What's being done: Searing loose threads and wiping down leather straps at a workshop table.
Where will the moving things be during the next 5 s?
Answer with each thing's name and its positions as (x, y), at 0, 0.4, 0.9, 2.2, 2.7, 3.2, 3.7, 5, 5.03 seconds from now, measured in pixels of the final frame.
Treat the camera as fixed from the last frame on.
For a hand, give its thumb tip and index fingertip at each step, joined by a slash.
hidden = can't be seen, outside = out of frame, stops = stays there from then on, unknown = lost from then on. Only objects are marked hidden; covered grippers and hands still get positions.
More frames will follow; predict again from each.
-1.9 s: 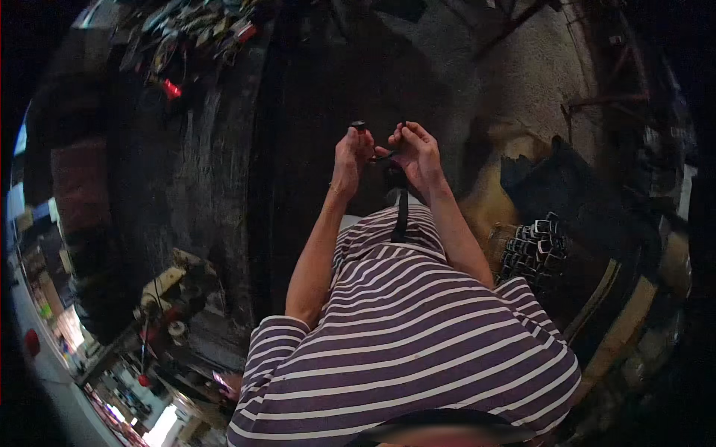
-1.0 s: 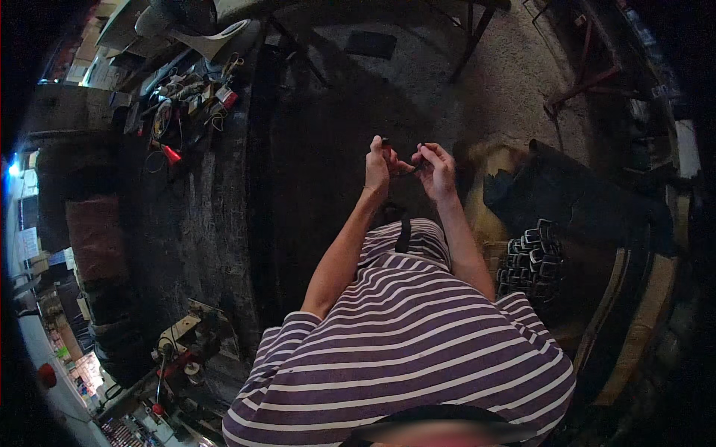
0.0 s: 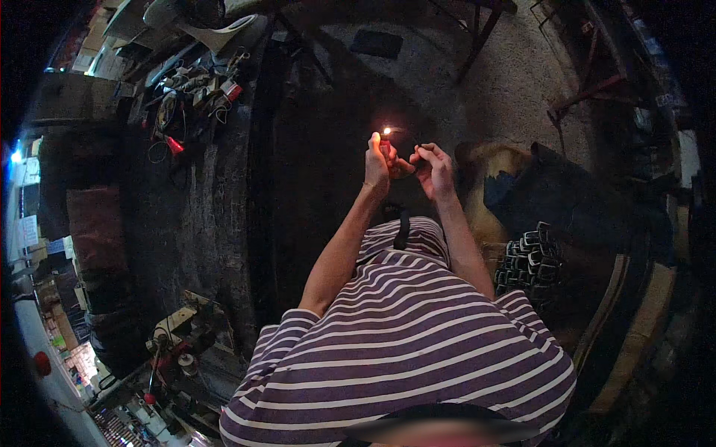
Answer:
red lighter: (385, 146) (381, 146) (381, 148) (264, 350) (268, 361) (260, 361) (259, 364) hidden hidden
thin curved black strip: (416, 155) (413, 155) (415, 157) (400, 142) (378, 150) (382, 153) (379, 147) (417, 131) (417, 130)
left hand: (372, 132)/(388, 159) (368, 133)/(385, 159) (361, 137)/(384, 164) (262, 347)/(268, 343) (272, 351)/(269, 351) (258, 360)/(265, 355) (264, 353)/(267, 356) (300, 272)/(298, 272) (301, 270)/(299, 270)
right hand: (424, 148)/(421, 146) (418, 148)/(417, 148) (421, 152)/(417, 150) (404, 138)/(397, 137) (380, 148)/(378, 144) (384, 154)/(382, 149) (383, 146)/(381, 142) (419, 129)/(416, 125) (419, 129)/(417, 125)

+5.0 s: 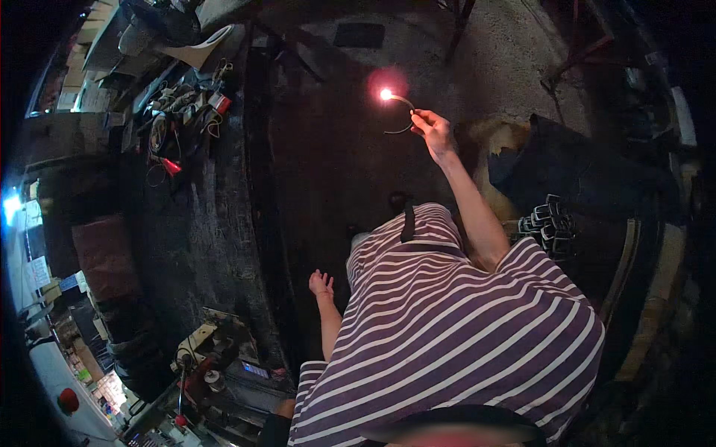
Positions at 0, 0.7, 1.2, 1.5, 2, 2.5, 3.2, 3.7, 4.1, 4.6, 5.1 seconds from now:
thin curved black strip: (413, 116) (418, 109) (415, 99) (417, 97) (426, 87) (432, 90) stops
left hand: (316, 270)/(314, 271) (323, 250)/(323, 250) (311, 203)/(312, 202) (307, 195)/(308, 194) (331, 224)/(332, 225) (328, 208)/(330, 208) (335, 213)/(337, 214) stops
right hand: (415, 115)/(412, 111) (419, 108)/(418, 104) (416, 98)/(415, 94) (418, 96)/(417, 92) (425, 87)/(423, 84) (433, 89)/(431, 86) stops

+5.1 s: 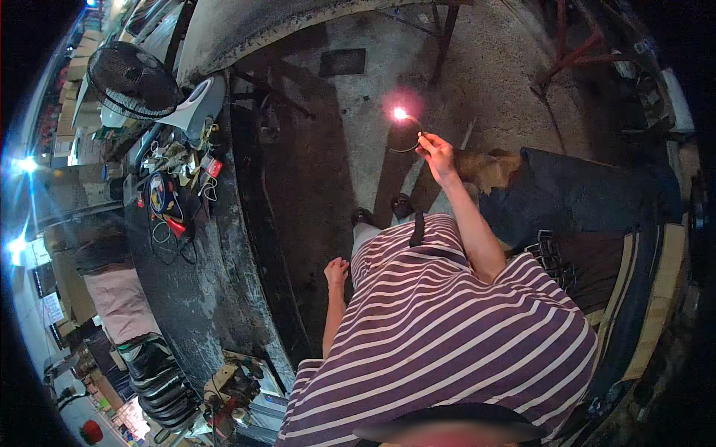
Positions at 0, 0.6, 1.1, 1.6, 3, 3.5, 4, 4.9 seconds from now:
thin curved black strip: (421, 137) (425, 142) (424, 145) (437, 135) (528, 37) (544, 19) (536, 6) outside
left hand: (339, 257)/(342, 256) (342, 255)/(345, 256) (343, 261)/(345, 261) (344, 254)/(346, 255) (416, 72)/(414, 77) (474, 39)/(471, 43) (480, 10)/(481, 17) outside
right hand: (423, 138)/(419, 134) (427, 143)/(423, 139) (427, 147)/(424, 143) (440, 136)/(437, 132) (529, 37)/(527, 37) (543, 17)/(543, 19) (536, 5)/(537, 6) outside

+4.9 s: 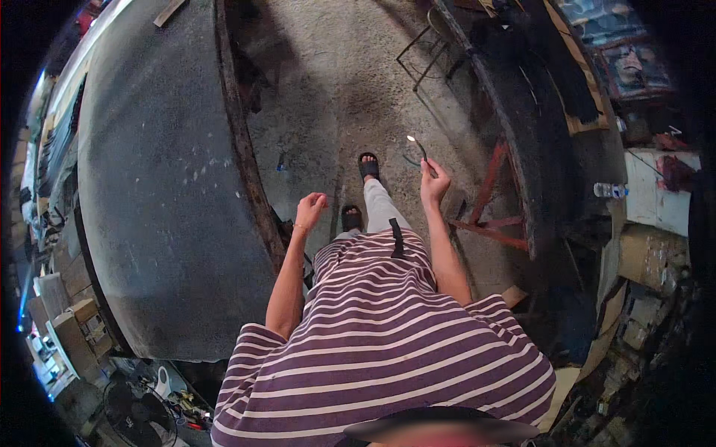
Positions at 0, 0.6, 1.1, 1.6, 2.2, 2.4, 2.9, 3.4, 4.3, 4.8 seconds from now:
thin curved black strip: (424, 159) (413, 101) (403, 80) (386, 48) (373, 6) outside outside outside outside outside
left hand: (323, 196)/(325, 197) (310, 167)/(311, 172) (305, 150)/(309, 154) (288, 89)/(290, 94) (284, 62)/(286, 66) (285, 54)/(287, 59) (294, 25)/(295, 30) (278, 17)/(280, 20) (259, 6)/(261, 9) outside
right hand: (424, 161)/(427, 157) (413, 101)/(415, 101) (402, 79)/(404, 79) (385, 48)/(389, 47) (371, 4)/(372, 5) outside outside outside outside outside

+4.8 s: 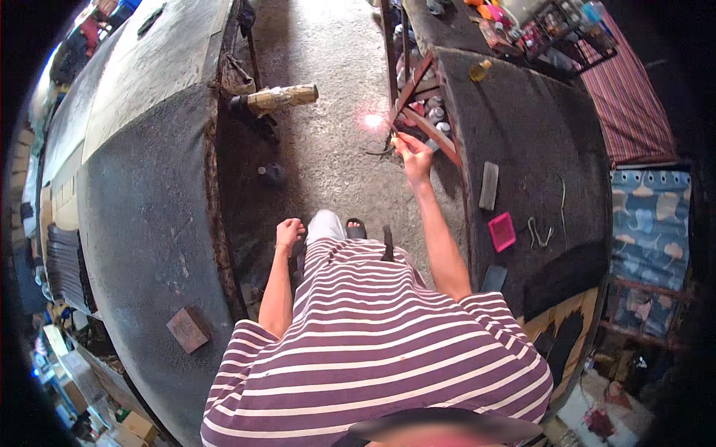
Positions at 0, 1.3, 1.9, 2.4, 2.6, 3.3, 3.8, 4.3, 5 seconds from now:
thin curved black strip: (394, 137) (372, 20) (370, 4) outside outside outside outside outside outside
left hand: (298, 220)/(301, 221) (334, 71)/(336, 76) (326, 48)/(328, 53) (319, 41)/(320, 45) (313, 38)/(314, 42) (232, 21)/(230, 22) (237, 35)/(217, 30) (233, 32)/(219, 32) (222, 33)/(216, 34)
right hand: (395, 139)/(396, 133) (376, 21)/(374, 18) (371, 4)/(370, 3) outside outside outside outside outside outside

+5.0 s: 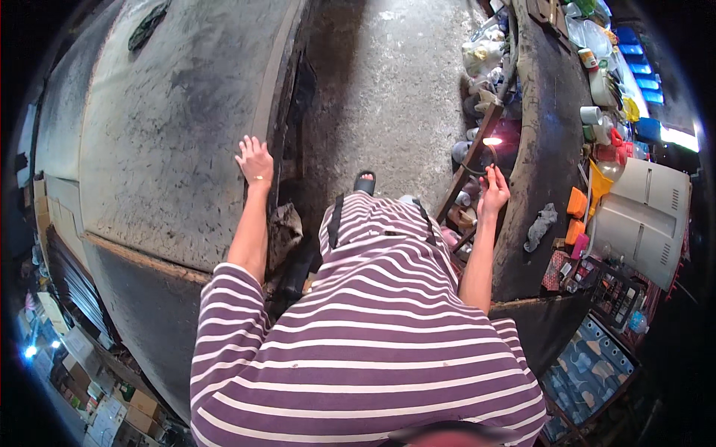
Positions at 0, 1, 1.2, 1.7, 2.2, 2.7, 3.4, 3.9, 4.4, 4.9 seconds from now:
thin curved black strip: (492, 165) (494, 170) (493, 170) (493, 170) (488, 171) (481, 171) (479, 170) (471, 167) (457, 168) (454, 169)
right hand: (492, 172)/(494, 166) (493, 175)/(495, 169) (491, 175)/(493, 169) (490, 175)/(492, 170) (486, 176)/(486, 171) (482, 176)/(482, 171) (481, 175)/(481, 171) (472, 172)/(475, 167) (460, 177)/(462, 170) (457, 177)/(459, 170)

